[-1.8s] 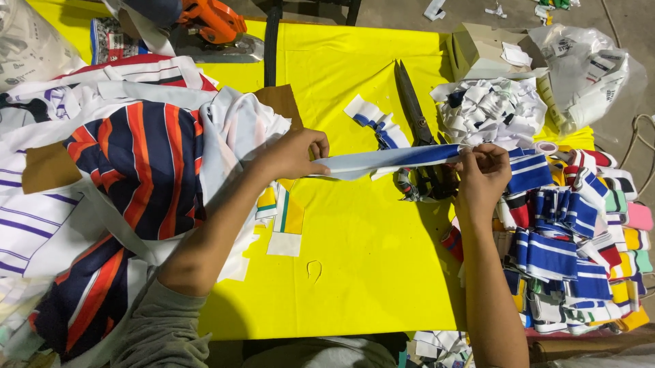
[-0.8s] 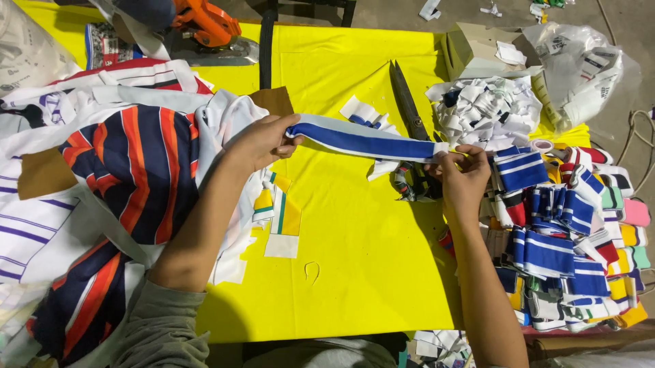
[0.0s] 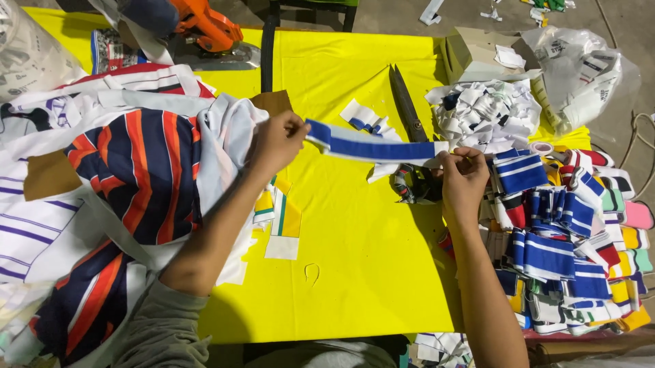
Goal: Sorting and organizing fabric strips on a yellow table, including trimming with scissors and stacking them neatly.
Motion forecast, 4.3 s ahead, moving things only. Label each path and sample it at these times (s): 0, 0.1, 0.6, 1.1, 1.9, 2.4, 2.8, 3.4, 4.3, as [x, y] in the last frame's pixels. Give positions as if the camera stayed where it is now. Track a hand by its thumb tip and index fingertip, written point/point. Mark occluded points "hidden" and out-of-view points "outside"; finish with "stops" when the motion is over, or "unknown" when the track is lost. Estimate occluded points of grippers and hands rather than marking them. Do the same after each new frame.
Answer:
blue fabric strip with white edges: [374, 149] [369, 139] [364, 140] [358, 145] [345, 136] [340, 136] [335, 137] [328, 136] [338, 131]
left hand: [308, 126]/[304, 126] [303, 115]/[301, 117] [294, 106]/[294, 107] [298, 114]/[288, 113] [299, 113]/[290, 114] [276, 103]/[290, 118] [293, 112]/[293, 122] [276, 101]/[287, 116] [273, 98]/[288, 119]
right hand: [442, 153]/[454, 150] [448, 150]/[457, 148] [443, 153]/[451, 142] [433, 157]/[431, 147] [410, 159]/[406, 151] [409, 156]/[408, 147] [397, 155]/[395, 143] [391, 162]/[395, 139] [405, 157]/[403, 144]

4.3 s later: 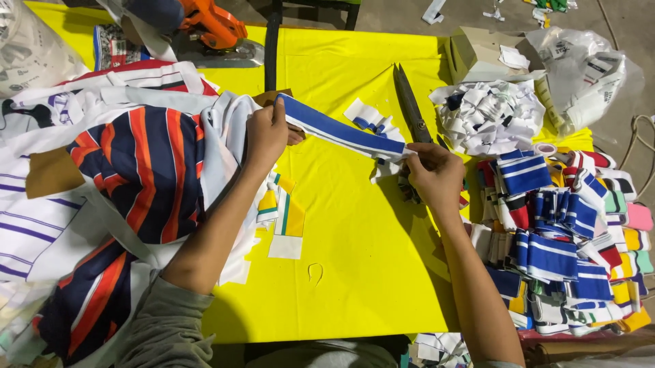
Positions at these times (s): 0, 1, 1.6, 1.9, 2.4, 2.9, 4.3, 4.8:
blue fabric strip with white edges: [342, 132] [344, 134] [340, 143] [327, 133] [329, 124] [304, 127] [310, 137] [346, 164]
left hand: [277, 98]/[291, 119] [299, 103]/[311, 99] [310, 82]/[327, 91] [317, 80]/[330, 96] [310, 74]/[329, 83] [262, 60]/[289, 59] [268, 73]/[287, 69] [358, 140]/[370, 147]
right hand: [409, 158]/[407, 145] [398, 154]/[408, 157] [374, 174]/[366, 189] [357, 183]/[351, 181] [348, 192]/[332, 189] [339, 200]/[344, 204] [362, 186]/[354, 190] [361, 189]/[354, 174]

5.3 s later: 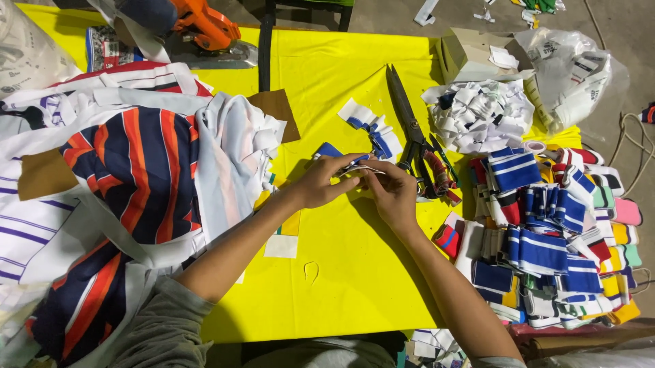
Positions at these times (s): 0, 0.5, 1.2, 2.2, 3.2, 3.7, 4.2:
blue fabric strip with white edges: [338, 159] [364, 160] [339, 158] [341, 151] [370, 156] [369, 160] [370, 162]
left hand: [354, 177]/[369, 159] [357, 158]/[379, 144] [324, 109]/[329, 120] [343, 125]/[337, 114] [361, 157]/[368, 143] [359, 159]/[370, 148] [359, 170]/[376, 161]
right hand: [365, 173]/[360, 161] [376, 168]/[389, 151] [352, 179]/[354, 159] [354, 182]/[347, 172] [378, 161]/[379, 151] [376, 161]/[379, 147] [377, 169]/[378, 140]

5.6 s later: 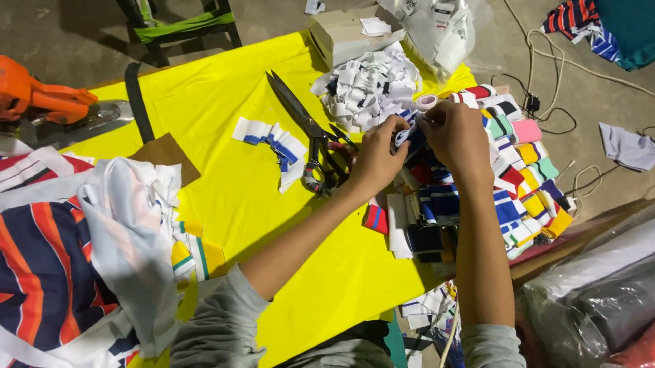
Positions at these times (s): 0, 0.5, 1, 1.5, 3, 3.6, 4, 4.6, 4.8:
white fabric strip with a thin blue stripe: [274, 144] [274, 144] [272, 145] [266, 155] [227, 178] [239, 176] [262, 189] [241, 186] [242, 181]
left hand: [408, 142]/[407, 128] [408, 137]/[410, 115] [321, 172]/[322, 160] [287, 215]/[277, 208] [166, 142]/[128, 131] [272, 236]/[254, 223] [258, 210]/[249, 182] [172, 183]/[171, 160] [231, 232]/[237, 211]
right hand: [420, 122]/[425, 115] [421, 122]/[427, 111] [363, 145]/[370, 136] [284, 181]/[289, 171] [268, 209]/[267, 212] [279, 179]/[269, 161] [280, 202]/[259, 191] [268, 205]/[267, 214] [272, 192]/[267, 194]

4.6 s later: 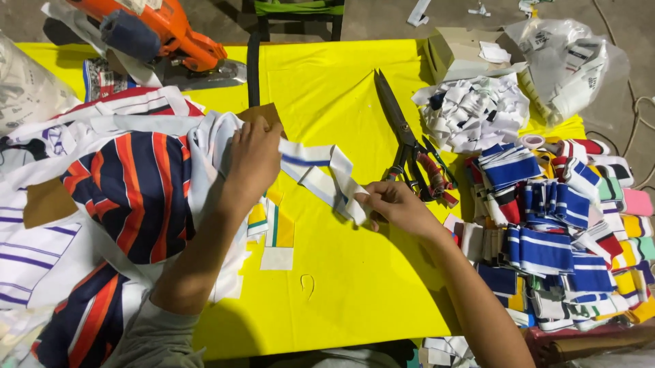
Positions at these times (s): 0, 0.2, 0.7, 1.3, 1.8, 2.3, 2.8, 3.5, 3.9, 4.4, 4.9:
white fabric strip with a thin blue stripe: [322, 172] [326, 168] [322, 168] [339, 174] [343, 166] [345, 164] [342, 169] [339, 169] [340, 171] [331, 192] [341, 192]
left hand: [276, 152]/[280, 131] [313, 213]/[321, 195] [337, 226]/[336, 217] [292, 158]/[294, 145] [277, 146]/[283, 119] [288, 136]/[278, 118] [290, 134]/[275, 116] [271, 134]/[263, 107] [275, 130]/[259, 110] [288, 140]/[292, 129] [337, 173]/[338, 147]
right hand: [359, 198]/[354, 207] [365, 187]/[357, 187] [364, 215]/[365, 200] [387, 201]/[384, 199] [408, 187]/[409, 183] [409, 192]/[412, 187] [407, 196]/[408, 194] [402, 198]/[404, 194] [403, 201]/[402, 184] [400, 223]/[378, 220] [368, 193]/[352, 178]

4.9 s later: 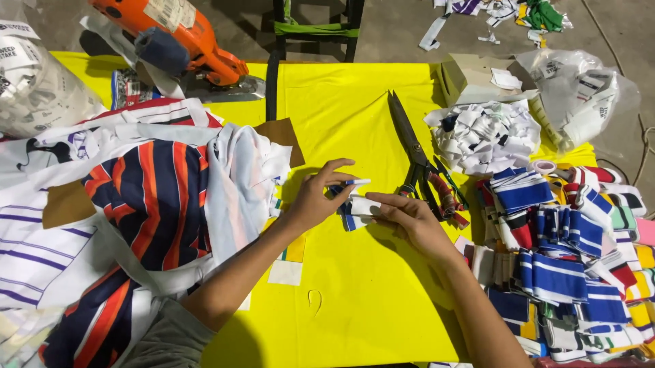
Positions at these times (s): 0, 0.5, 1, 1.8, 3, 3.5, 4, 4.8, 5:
white fabric strip with a thin blue stripe: [356, 206] [361, 205] [370, 200] [371, 213] [371, 215] [375, 214] [373, 204] [361, 189] [352, 183]
left hand: [353, 188]/[355, 162] [357, 208]/[370, 181] [361, 192]/[370, 174] [374, 192]/[368, 176] [369, 186]/[375, 183] [373, 195]/[379, 187] [371, 193]/[374, 182] [362, 172]/[356, 157] [345, 159]/[336, 148]
right hand: [383, 209]/[367, 194] [384, 207]/[374, 192] [383, 208]/[385, 188] [392, 196]/[388, 195] [385, 201]/[387, 196] [386, 196]/[389, 190] [382, 203]/[389, 188] [360, 219]/[355, 217] [357, 218]/[358, 217]

